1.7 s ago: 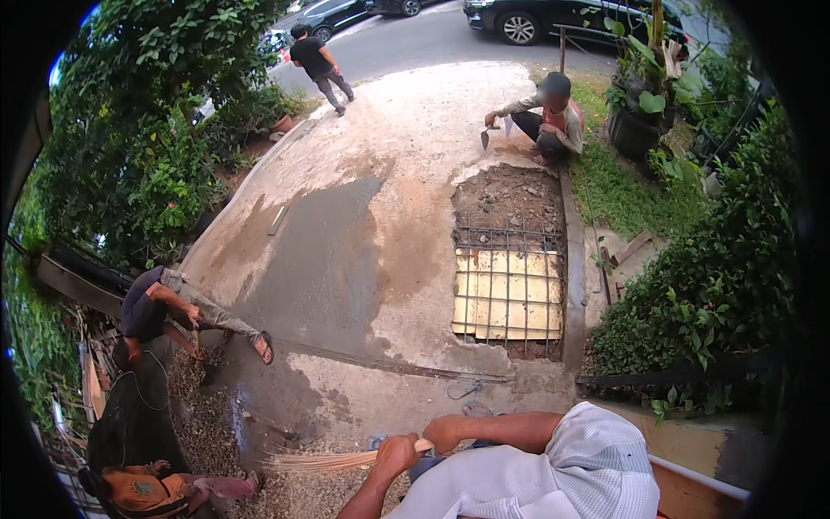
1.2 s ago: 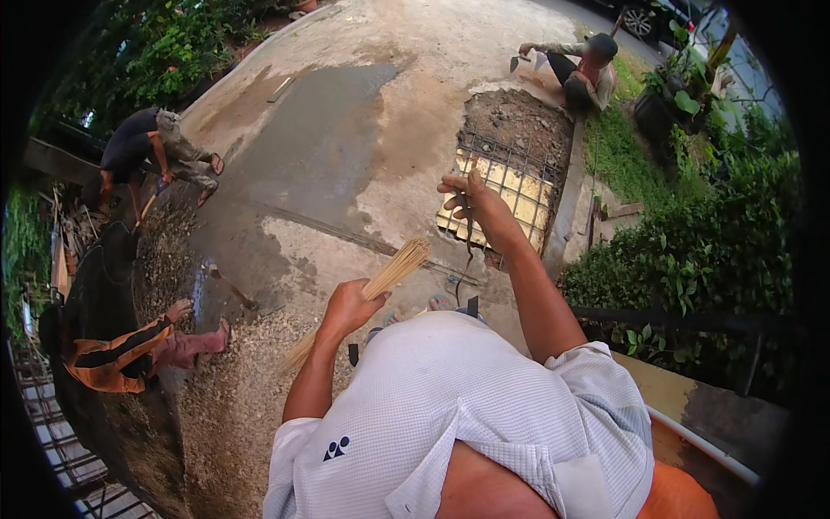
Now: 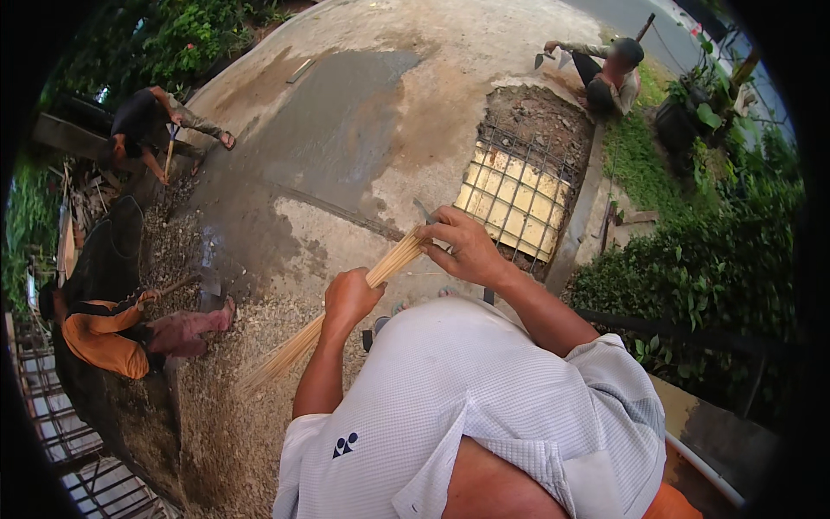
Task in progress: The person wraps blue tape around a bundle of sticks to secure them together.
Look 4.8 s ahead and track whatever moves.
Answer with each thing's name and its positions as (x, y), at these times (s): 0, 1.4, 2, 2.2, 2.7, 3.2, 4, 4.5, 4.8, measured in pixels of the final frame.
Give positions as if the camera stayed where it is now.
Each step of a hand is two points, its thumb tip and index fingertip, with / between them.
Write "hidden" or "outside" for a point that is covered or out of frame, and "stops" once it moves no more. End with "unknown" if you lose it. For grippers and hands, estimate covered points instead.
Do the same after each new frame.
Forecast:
bundle of thin sticks: (375, 276) (342, 334) (355, 253) (363, 251) (349, 248) (336, 254) (348, 267) (335, 274) (271, 316)
dark blue-gray tape strip: (427, 215) (425, 182) (417, 207) (400, 230) (381, 251) (390, 234) (376, 264) (374, 272) (382, 268)
left hand: (383, 287)/(369, 288) (403, 297)/(390, 297) (380, 259)/(371, 272) (395, 256)/(386, 251) (380, 253)/(378, 247) (360, 257)/(362, 254) (375, 274)/(376, 266) (349, 279)/(334, 280) (332, 292)/(324, 291)
right hand: (429, 248)/(424, 235) (427, 202)/(413, 218) (430, 219)/(410, 199) (408, 233)/(393, 222) (390, 260)/(389, 264) (412, 246)/(403, 248) (380, 268)/(387, 266) (397, 274)/(415, 279) (402, 268)/(410, 258)

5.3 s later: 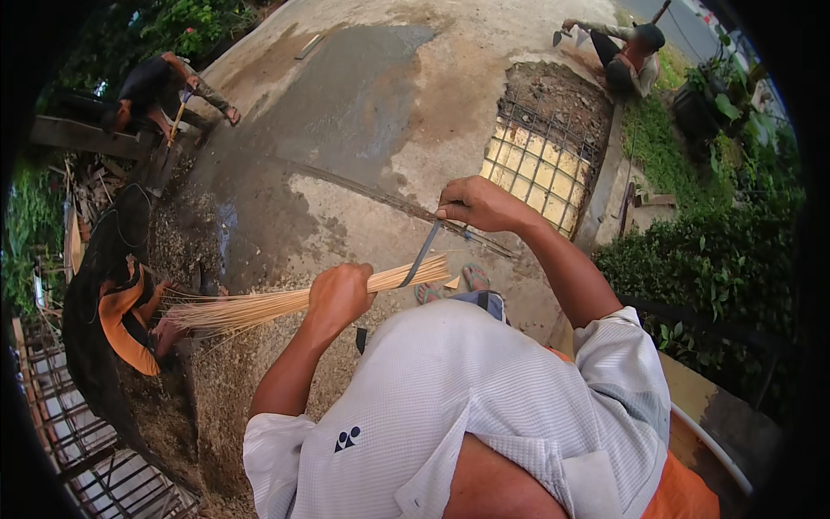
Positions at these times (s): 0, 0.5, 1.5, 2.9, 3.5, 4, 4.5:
bundle of thin sticks: (298, 301) (287, 301) (294, 296) (281, 297) (298, 293) (295, 313) (294, 307)
dark blue-gray tape strip: (424, 250) (392, 250) (418, 261) (359, 226) (394, 238) (395, 267) (396, 273)
left hand: (366, 289)/(361, 283) (336, 261)/(330, 258) (364, 283)/(359, 278) (322, 240)/(312, 243) (350, 270)/(347, 267) (365, 293)/(349, 289) (368, 300)/(360, 263)
right hand: (440, 217)/(448, 211) (412, 288)/(429, 298) (410, 219)/(421, 228) (406, 265)/(419, 277) (357, 186)/(363, 203) (381, 247)/(395, 253) (380, 253)/(390, 262)

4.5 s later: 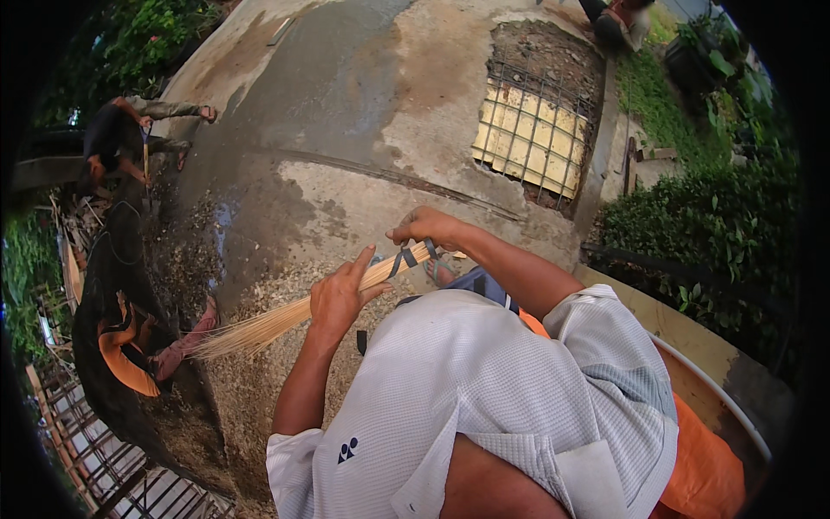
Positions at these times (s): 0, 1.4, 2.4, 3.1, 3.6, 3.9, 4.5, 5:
bundle of thin sticks: (303, 309) (305, 318) (338, 326) (328, 317) (344, 265) (313, 339) (322, 346) (352, 278)
dark blue-gray tape strip: (409, 256) (388, 264) (357, 247) (350, 243) (351, 256) (370, 261) (403, 264) (362, 251)
left hand: (382, 289)/(369, 251) (366, 296)/(377, 263) (362, 275)/(360, 248) (342, 270)/(342, 247) (354, 268)/(350, 266) (373, 280)/(362, 271) (387, 300)/(381, 257) (365, 276)/(358, 251)
right hand: (389, 237)/(400, 244) (414, 232)/(412, 234) (373, 259)/(372, 254) (384, 246)/(389, 255) (397, 275)/(405, 279) (359, 245)/(371, 245) (391, 260)/(394, 264) (384, 266)/(378, 269)

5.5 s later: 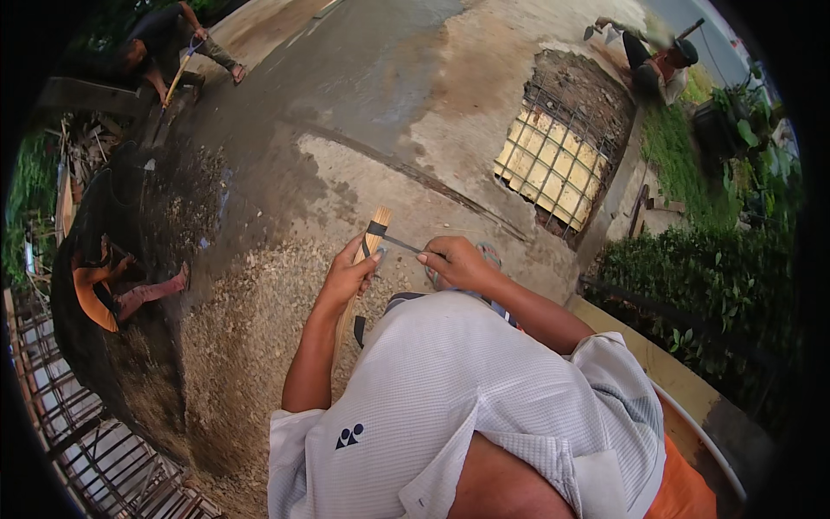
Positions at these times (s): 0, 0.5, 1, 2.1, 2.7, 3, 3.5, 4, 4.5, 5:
bundle of thin sticks: (366, 250) (328, 323) (333, 323) (384, 264) (331, 319) (337, 325) (385, 264) (373, 257) (398, 261) (340, 317)
dark blue-gray tape strip: (381, 232) (410, 250) (422, 259) (403, 247) (416, 258) (423, 266) (403, 240) (391, 231) (418, 244) (425, 263)
left hand: (380, 256)/(373, 234) (402, 274)/(394, 248) (411, 286)/(408, 250) (399, 266)/(394, 247) (401, 285)/(397, 262) (413, 290)/(410, 253) (406, 265)/(403, 247) (395, 255)/(390, 241) (411, 265)/(405, 256) (410, 286)/(404, 269)
right hand: (421, 259)/(431, 260) (386, 231)/(401, 230) (407, 250)/(410, 257) (433, 275)/(444, 280) (397, 244)/(411, 249) (411, 254)/(420, 262) (418, 250)/(410, 253) (425, 256)/(429, 254) (427, 260)/(433, 259) (404, 258)/(407, 255)

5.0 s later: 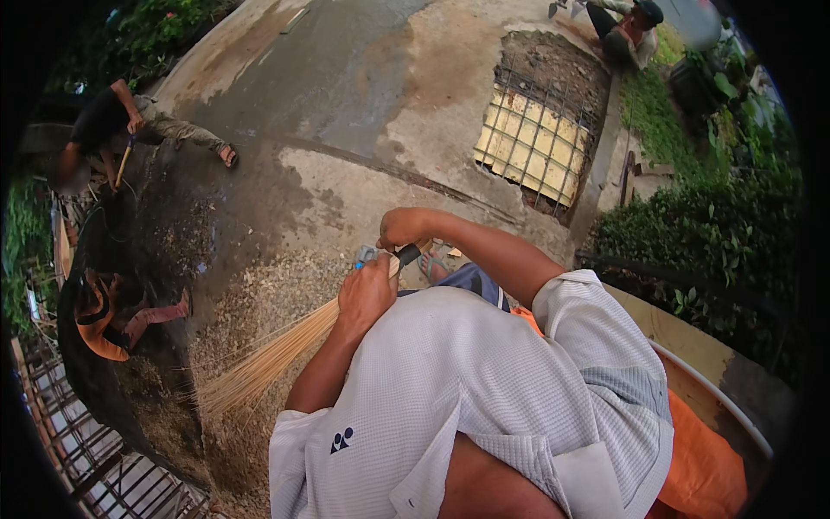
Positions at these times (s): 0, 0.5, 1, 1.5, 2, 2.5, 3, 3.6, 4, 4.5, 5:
bundle of thin sticks: (327, 315) (329, 315) (363, 258) (349, 313) (355, 302) (387, 301) (413, 234) (407, 300) (416, 243) (407, 331) (401, 335)
dark blue-gray tape strip: (407, 254) (409, 255) (379, 232) (366, 220) (414, 212) (439, 215) (420, 205) (386, 218) (415, 218) (435, 234) (418, 238)
left hand: (392, 277)/(384, 261) (400, 279)/(395, 254) (383, 259)/(380, 243) (373, 242)/(371, 241) (415, 229)/(403, 217) (442, 239)/(428, 214) (432, 230)/(421, 220) (403, 234)/(402, 237) (428, 242)/(417, 237) (439, 258)/(419, 251) (425, 264)/(407, 248)
right hand: (385, 251)/(389, 248) (394, 243)/(401, 238) (407, 215)/(395, 222) (410, 239)/(418, 247) (389, 196)/(399, 197) (418, 226)/(420, 214) (423, 157)/(428, 155) (439, 223)/(447, 229) (426, 224)/(433, 222) (409, 244)/(415, 238) (391, 241)/(403, 236)

